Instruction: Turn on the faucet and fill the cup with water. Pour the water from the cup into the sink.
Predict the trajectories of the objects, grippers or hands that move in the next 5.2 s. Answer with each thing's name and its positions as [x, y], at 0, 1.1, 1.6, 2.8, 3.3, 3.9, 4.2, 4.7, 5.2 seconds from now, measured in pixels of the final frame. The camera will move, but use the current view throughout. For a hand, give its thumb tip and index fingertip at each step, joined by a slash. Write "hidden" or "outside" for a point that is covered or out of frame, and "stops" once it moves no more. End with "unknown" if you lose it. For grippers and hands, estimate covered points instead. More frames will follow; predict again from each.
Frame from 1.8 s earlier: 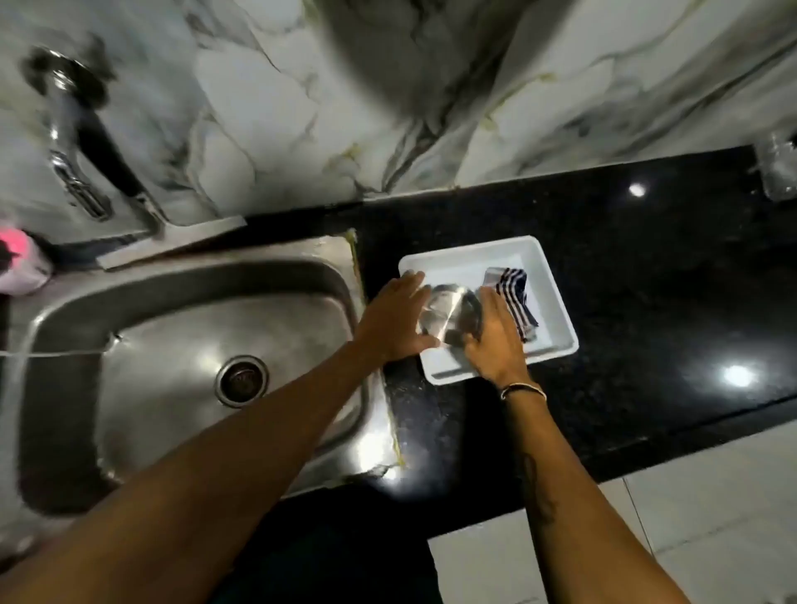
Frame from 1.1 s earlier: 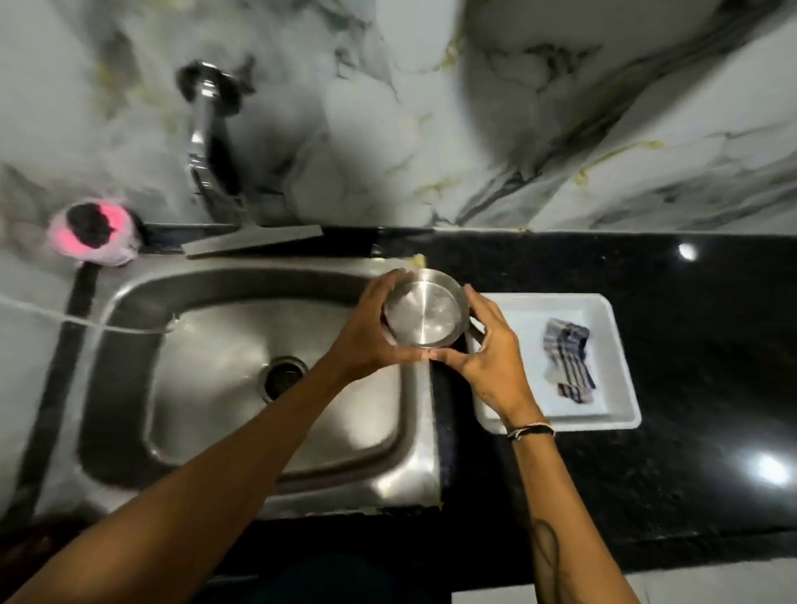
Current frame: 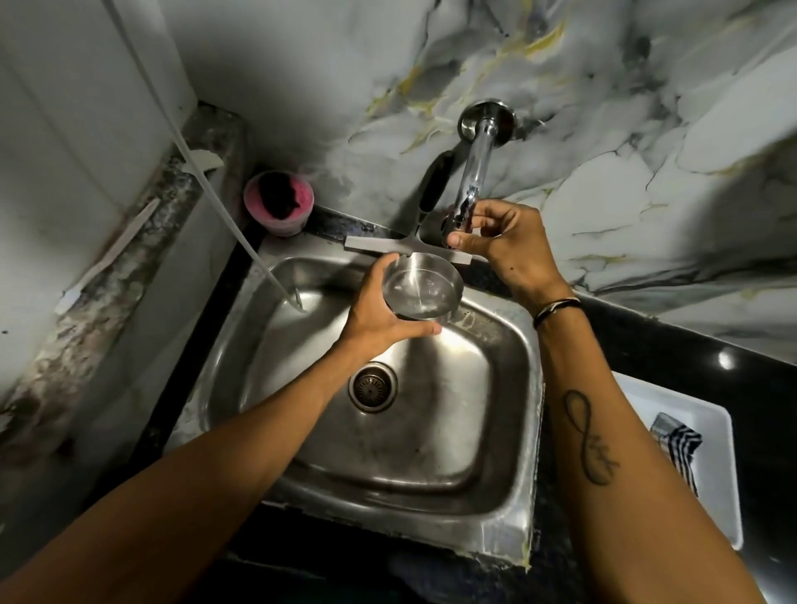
stainless steel cup: [422, 288] [451, 278] [444, 278] [433, 285] [431, 285] hidden hidden hidden [419, 369]
left hand: [440, 336]/[404, 260] [458, 328]/[426, 250] [452, 328]/[422, 246] [437, 335]/[419, 253] [432, 335]/[419, 254] [354, 314]/[401, 284] [369, 308]/[403, 306] [364, 350]/[402, 310] [439, 418]/[399, 338]
right hand: [451, 245]/[468, 239] [454, 235]/[467, 232] [450, 236]/[463, 224] [450, 234]/[464, 224] [458, 239]/[458, 232] [466, 239]/[459, 217] [470, 239]/[463, 216] [470, 241]/[466, 219] [525, 331]/[522, 317]

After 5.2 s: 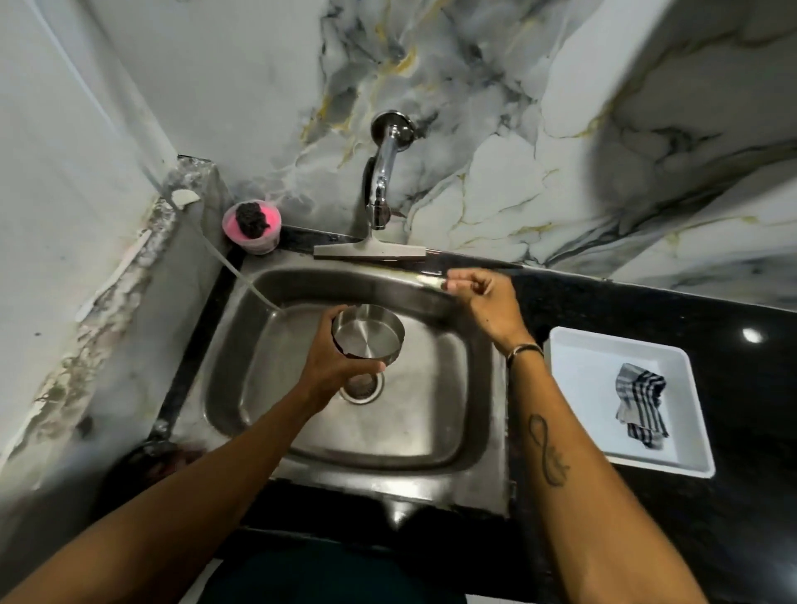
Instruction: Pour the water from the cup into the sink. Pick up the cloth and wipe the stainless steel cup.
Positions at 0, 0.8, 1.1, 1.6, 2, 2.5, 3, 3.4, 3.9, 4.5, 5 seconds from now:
stainless steel cup: [367, 335] [453, 371] [436, 363] [334, 321] [307, 311] [324, 271] [355, 297] [335, 297] [321, 308] [299, 292] [315, 289]
black and white striped cloth: [641, 403] [638, 381] [495, 340] [321, 335] [322, 288] [333, 309] [325, 320] [296, 318] [325, 311] [359, 303] [355, 224]
left hand: [385, 371]/[351, 315] [467, 407]/[438, 345] [451, 406]/[418, 336] [347, 385]/[324, 296] [322, 368]/[307, 262] [338, 338]/[314, 233] [364, 354]/[325, 260] [346, 378]/[321, 259] [328, 376]/[320, 259] [327, 342]/[267, 241] [307, 307]/[316, 290]
right hand: [450, 289]/[449, 280] [642, 401]/[639, 377] [507, 368]/[487, 336] [335, 356]/[314, 343] [336, 316]/[307, 288] [315, 290]/[296, 279] [331, 335]/[288, 299] [328, 360]/[267, 329] [325, 355]/[332, 348] [372, 293]/[365, 262] [378, 300]/[350, 222]

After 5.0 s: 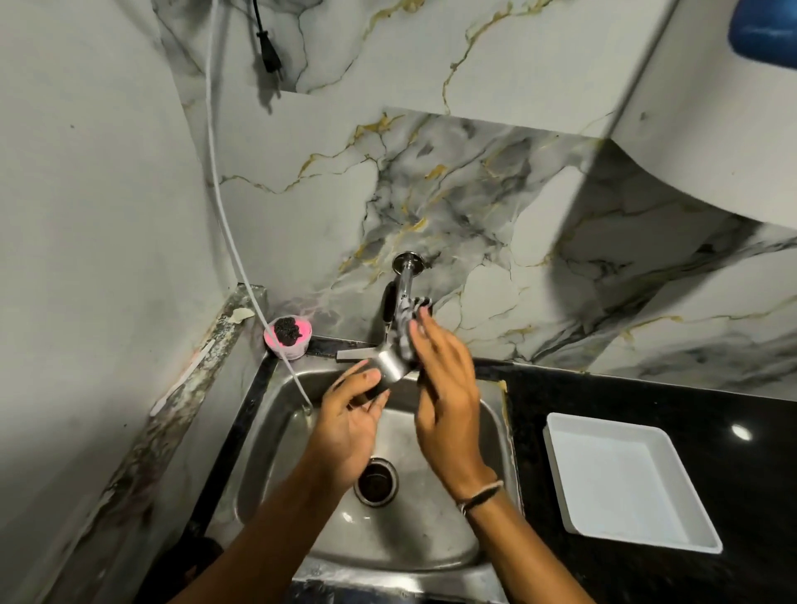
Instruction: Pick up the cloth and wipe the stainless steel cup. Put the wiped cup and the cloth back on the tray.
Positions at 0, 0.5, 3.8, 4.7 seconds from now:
stainless steel cup: [386, 367] [397, 386] [447, 402] [598, 465]
black and white striped cloth: [415, 324] [390, 324] [462, 348] [631, 460]
left hand: [380, 381]/[388, 368] [411, 364]/[435, 373] [458, 404]/[451, 385] [612, 505]/[583, 435]
right hand: [430, 373]/[414, 322] [425, 347]/[399, 320] [481, 386]/[464, 338] [637, 489]/[636, 457]

